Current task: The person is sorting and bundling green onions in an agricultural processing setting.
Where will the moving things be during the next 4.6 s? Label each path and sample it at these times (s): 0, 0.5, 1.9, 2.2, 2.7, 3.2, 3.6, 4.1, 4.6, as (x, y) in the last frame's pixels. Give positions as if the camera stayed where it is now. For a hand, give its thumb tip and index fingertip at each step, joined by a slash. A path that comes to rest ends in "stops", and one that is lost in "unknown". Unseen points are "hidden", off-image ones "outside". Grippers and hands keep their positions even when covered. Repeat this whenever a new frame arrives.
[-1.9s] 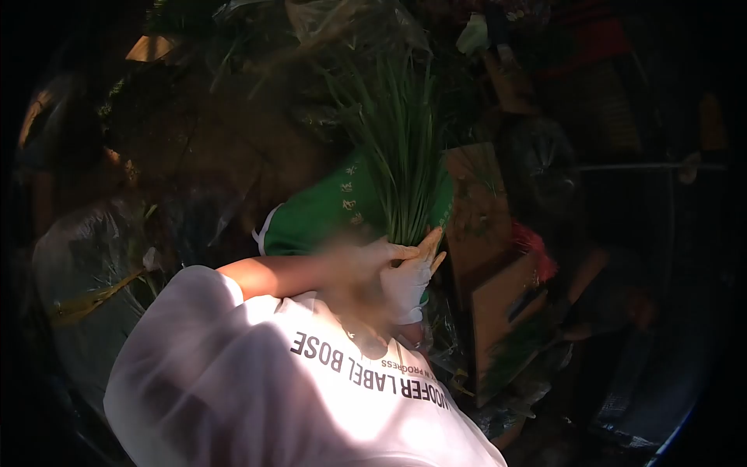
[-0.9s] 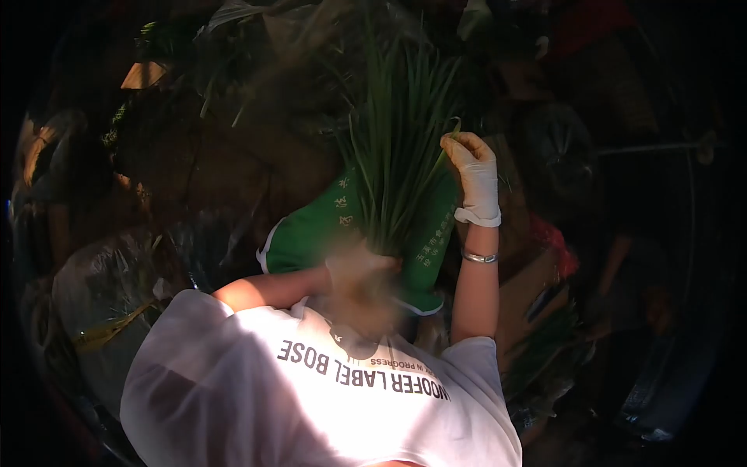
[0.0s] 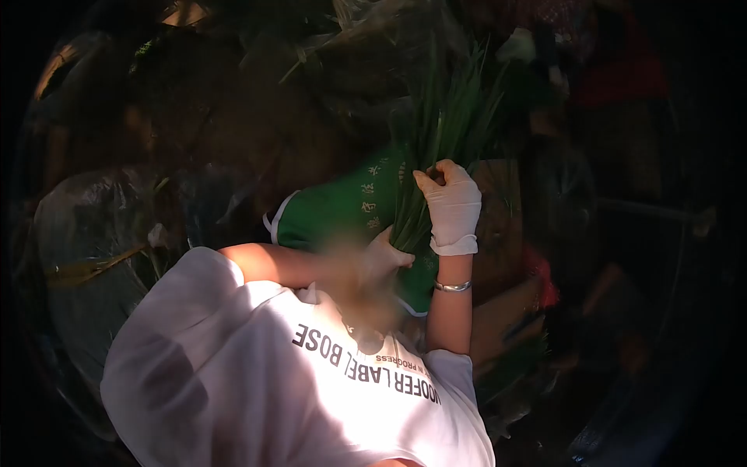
bunch of trimmed green onions: (439, 146) (462, 137) (431, 178) (428, 179) (426, 178) (447, 173) (464, 167) (449, 183) (430, 193)
left hand: (417, 257)/(415, 235) (407, 274)/(403, 232) (390, 265)/(399, 255) (391, 263)/(397, 254) (387, 263)/(395, 254) (391, 269)/(396, 261) (408, 262)/(401, 255) (366, 284)/(368, 278) (397, 271)/(400, 268)
right hand: (429, 171)/(440, 165) (385, 190)/(460, 142) (443, 261)/(450, 238) (521, 185)/(530, 177) (565, 187)/(559, 182) (385, 231)/(384, 206) (400, 167)/(417, 160) (365, 145)/(369, 137) (430, 259)/(443, 248)

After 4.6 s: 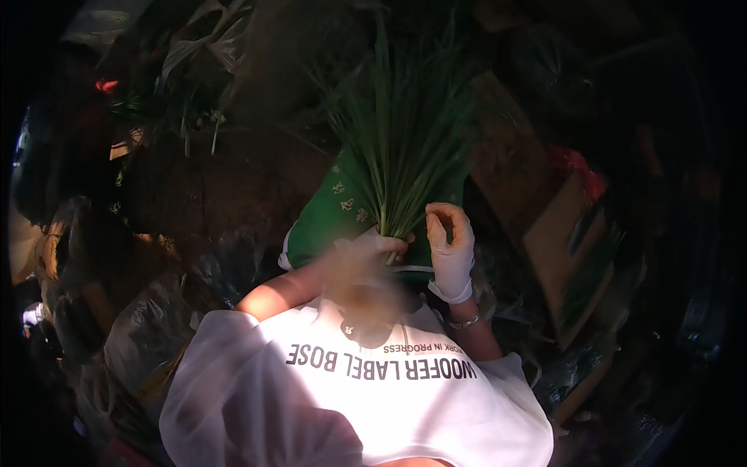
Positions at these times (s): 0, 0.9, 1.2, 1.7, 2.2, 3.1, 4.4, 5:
bunch of trimmed green onions: (397, 158) (515, 118) (607, 199) (625, 246) (594, 241) (596, 257) (627, 295) (613, 322)
left hand: (404, 248)/(408, 242) (511, 246)/(516, 225) (628, 309)/(639, 278) (625, 272)/(624, 267) (609, 247)/(614, 239) (635, 240)/(651, 247) (599, 165)/(607, 161) (461, 98)/(481, 75)
right hand: (420, 224)/(429, 206) (519, 206)/(568, 183) (626, 260)/(638, 232) (646, 249)/(646, 227) (567, 231)/(585, 235) (565, 241)/(575, 237) (596, 297)/(619, 263) (586, 324)/(605, 295)

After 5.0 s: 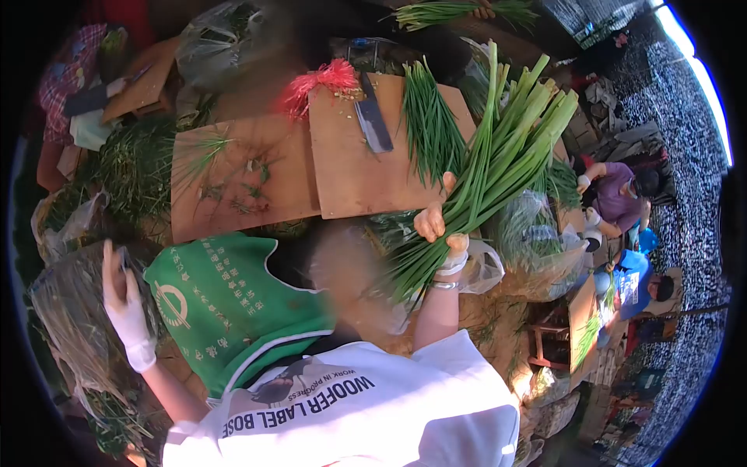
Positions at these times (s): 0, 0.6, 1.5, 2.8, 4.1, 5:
bunch of trimmed green onions: (484, 187) (451, 181) (474, 180) (514, 205) (417, 160) (417, 160)
clear plastic bag with yellow tape: (469, 266) (469, 266) (469, 266) (469, 266) (408, 269) (413, 271)
left hand: (131, 283)/(113, 256) (454, 103)/(468, 81) (175, 157)/(188, 185) (173, 184)/(176, 185) (208, 368)/(203, 364) (368, 238)/(357, 222)
right hand: (449, 240)/(443, 171) (406, 233)/(399, 212) (433, 253)/(424, 178) (498, 235)/(498, 174) (466, 269)/(468, 258) (382, 197)/(365, 195)

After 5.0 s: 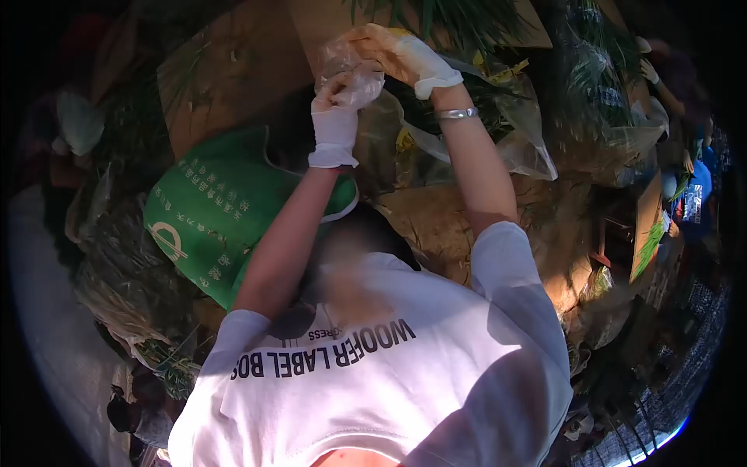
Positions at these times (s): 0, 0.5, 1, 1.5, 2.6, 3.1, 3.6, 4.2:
clear plastic bag with yellow tape: (438, 126) (446, 146) (437, 134) (434, 89) (406, 84) (424, 118) (415, 92) (415, 92)
bunch of untrimmed green onions: (428, 109) (428, 109) (428, 109) (428, 109) (412, 111) (435, 116) (455, 157) (509, 184)
left hand: (367, 89)/(350, 73) (337, 173)/(332, 127) (332, 133)/(243, 55) (331, 136)/(239, 81) (285, 148)/(235, 108) (271, 146)/(236, 92) (398, 169)/(444, 104) (513, 88)/(500, 33)
right hand: (374, 31)/(354, 38) (418, 217)/(405, 195) (592, 111)/(592, 107) (505, 98)/(497, 100) (485, 95)/(493, 91) (493, 132)/(494, 129) (423, 173)/(459, 159) (493, 88)/(533, 4)

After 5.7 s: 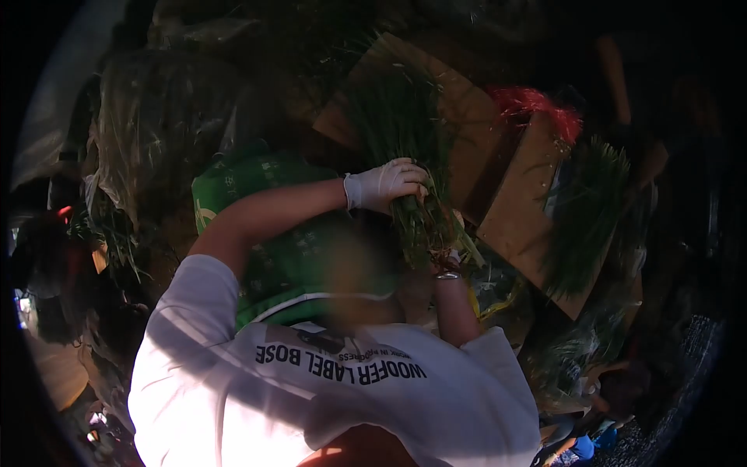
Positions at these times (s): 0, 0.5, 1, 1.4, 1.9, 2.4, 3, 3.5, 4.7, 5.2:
bunch of untrimmed green onions: (409, 158) (402, 162) (406, 171) (404, 158) (462, 46) (444, 60) (445, 76) (411, 70) (426, 70) (397, 48)
left hand: (403, 212)/(421, 197) (393, 217)/(424, 200) (380, 161)/(404, 182) (413, 167)/(407, 163) (443, 71)/(446, 37) (456, 62)/(451, 50) (379, 87)/outside (189, 119)/(172, 84) (203, 145)/(214, 92) unknown
right hand: (428, 210)/(426, 196) (429, 197)/(391, 200) (430, 208)/(405, 208) (403, 190)/(405, 173) (437, 78)/(441, 59) (421, 30)/(440, 13) (466, 8)/(472, 2) (441, 16)/(448, 4) (445, 17)/(441, 7) unknown

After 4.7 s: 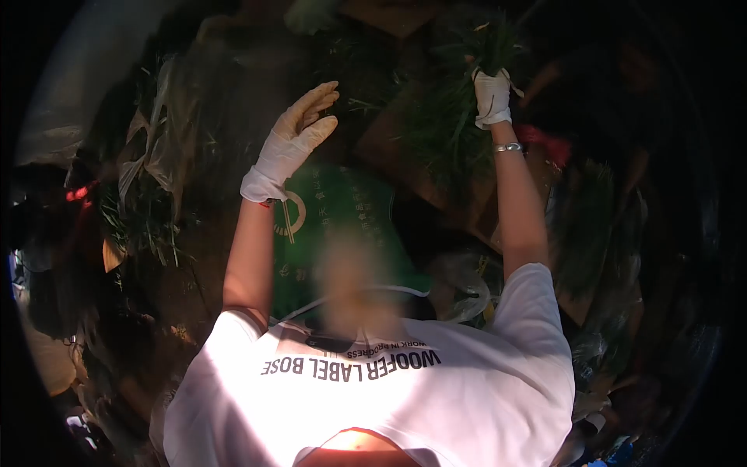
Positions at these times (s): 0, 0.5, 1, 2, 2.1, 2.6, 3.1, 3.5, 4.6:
bunch of untrimmed green onions: (461, 105) (450, 86) (432, 59) (327, 41) (341, 38) (359, 93) (376, 103) (382, 111) hidden

